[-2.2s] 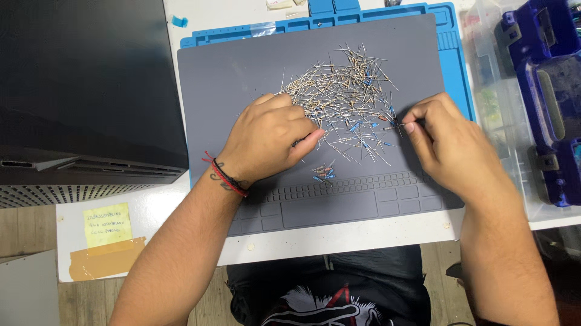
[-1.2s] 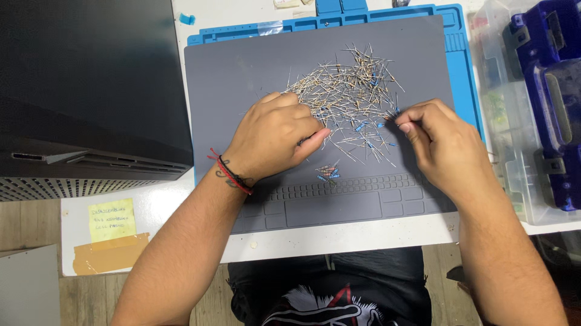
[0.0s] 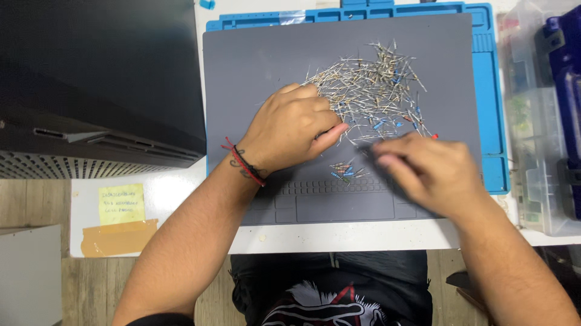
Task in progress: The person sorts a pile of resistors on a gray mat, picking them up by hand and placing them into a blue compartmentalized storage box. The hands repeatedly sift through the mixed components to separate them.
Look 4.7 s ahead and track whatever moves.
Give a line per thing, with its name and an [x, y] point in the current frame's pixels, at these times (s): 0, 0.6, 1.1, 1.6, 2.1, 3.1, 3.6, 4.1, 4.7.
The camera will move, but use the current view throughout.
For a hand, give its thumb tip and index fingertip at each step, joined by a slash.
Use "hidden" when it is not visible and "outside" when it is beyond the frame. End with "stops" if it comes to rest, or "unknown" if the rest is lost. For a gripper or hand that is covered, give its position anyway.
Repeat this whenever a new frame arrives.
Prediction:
blue resistor: hidden hidden hidden hidden hidden hidden [328, 91] [347, 126] [346, 132]
left hand: [346, 126]/[329, 130] [346, 123]/[320, 132] [328, 124]/[346, 127] [335, 126]/[341, 131] [331, 119]/[332, 127] [318, 100]/[328, 97] [326, 92]/[317, 92] [344, 132]/[335, 127] [367, 161]/[370, 154]
right hand: [383, 160]/[377, 148] [382, 128]/[387, 126] [398, 132]/[403, 117] [386, 152]/[366, 149] [385, 150]/[371, 140] [360, 156]/[345, 154] [369, 145]/[348, 141] [416, 133]/[398, 136] [458, 144]/[432, 142]

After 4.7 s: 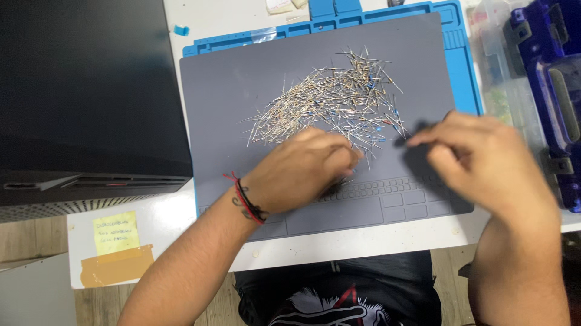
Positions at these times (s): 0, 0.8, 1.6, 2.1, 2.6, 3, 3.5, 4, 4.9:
red LED with long leads: [416, 138] [416, 138] [416, 138] [416, 138] [416, 138] [416, 138] [416, 138] [407, 133] [363, 147]
blue resistor: [327, 141] [326, 150] [310, 174] stops
left hand: [349, 169]/[352, 161] [321, 156]/[316, 152] [321, 149]/[308, 146] [297, 102]/[286, 114] [299, 104]/[288, 115] [303, 111]/[284, 121] [310, 120]/[289, 128] [311, 121]/[292, 131] [349, 143]/[345, 144]
right hand: [438, 144]/[414, 143] [368, 168]/[362, 160] [397, 127]/[398, 120] [393, 115]/[402, 118] [374, 148]/[373, 148] [308, 195]/[309, 178] [433, 148]/[435, 134] [413, 134]/[420, 136] [361, 152]/[365, 144]

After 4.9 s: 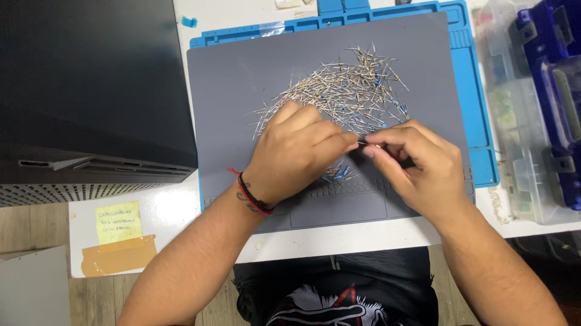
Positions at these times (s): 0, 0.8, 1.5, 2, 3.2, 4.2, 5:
red LED with long leads: [369, 144] [481, 155] outside hidden hidden hidden hidden
small beige resistor: hidden hidden hidden hidden hidden [335, 98] [340, 111]
left hand: [356, 138]/[351, 140] [346, 133]/[338, 135] [333, 120]/[329, 126] [311, 101]/[297, 123] [305, 100]/[273, 132] [317, 109]/[319, 105] [332, 114]/[330, 117]
right hand: [366, 148]/[370, 141] [497, 152]/[499, 159] outside [507, 187]/[522, 156] [338, 122]/[326, 105] [348, 101]/[346, 96] [352, 107]/[351, 105]

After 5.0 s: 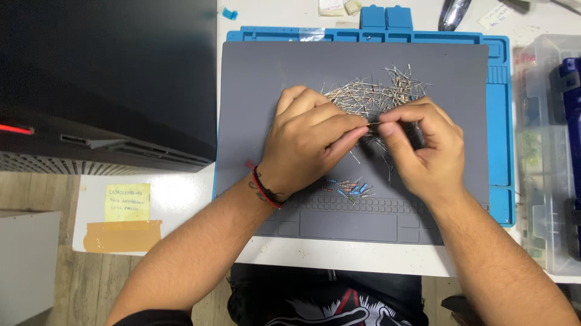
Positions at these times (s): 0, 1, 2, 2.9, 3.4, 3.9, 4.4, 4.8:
small beige resistor: [373, 123] [375, 131] [380, 124] [376, 137] [377, 144] stops
left hand: [366, 125]/[363, 128] [371, 132]/[372, 128] [357, 118]/[359, 122] [371, 133]/[371, 134] [372, 139]/[369, 138] [371, 144]/[372, 142] stops
right hand: [385, 121]/[385, 119] [381, 128]/[388, 129] [401, 124]/[406, 127] [378, 135]/[384, 135] [373, 142]/[384, 143] [377, 145]/[387, 149] [378, 138]/[383, 144] [379, 140]/[385, 144]

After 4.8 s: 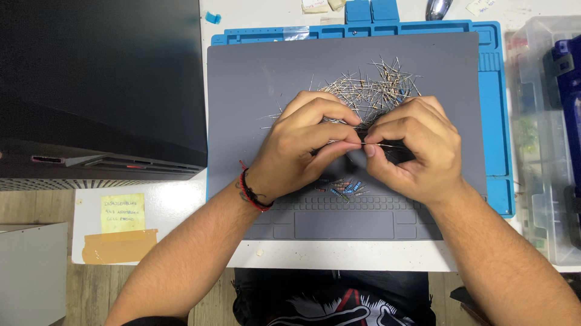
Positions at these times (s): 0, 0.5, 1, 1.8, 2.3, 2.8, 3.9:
left hand: [357, 143]/[357, 142] [352, 144]/[355, 144] [352, 149]/[353, 150] [354, 139]/[351, 140] [355, 134]/[352, 137] [341, 114]/[337, 123] [267, 100]/[283, 89]
right hand: [366, 138]/[372, 142] [366, 143]/[375, 147] [363, 149]/[373, 151] outside outside outside [336, 138]/[321, 120]

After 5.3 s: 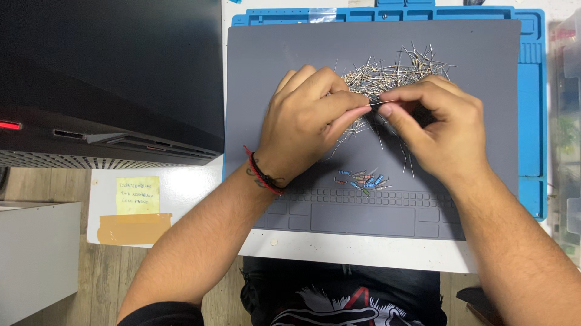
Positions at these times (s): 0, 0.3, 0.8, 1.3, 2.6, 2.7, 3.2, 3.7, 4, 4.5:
small beige resistor: [377, 103] [377, 113] [382, 114] [383, 117] [390, 121] [391, 122] [452, 108] outside outside hidden
left hand: [366, 104]/[364, 105] [372, 109]/[365, 117] [375, 113]/[375, 114] [378, 118]/[376, 118] [379, 115]/[370, 121] [373, 112]/[368, 123] [360, 99]/[355, 105] [359, 96]/[354, 100] [352, 96]/[352, 102] [347, 97]/[345, 102]
right hand: [381, 104]/[386, 100] [377, 112]/[386, 108] [380, 113]/[392, 117] [384, 112]/[393, 116] [387, 119]/[394, 116] [388, 117]/[395, 118] [443, 102]/[463, 108] outside outside outside

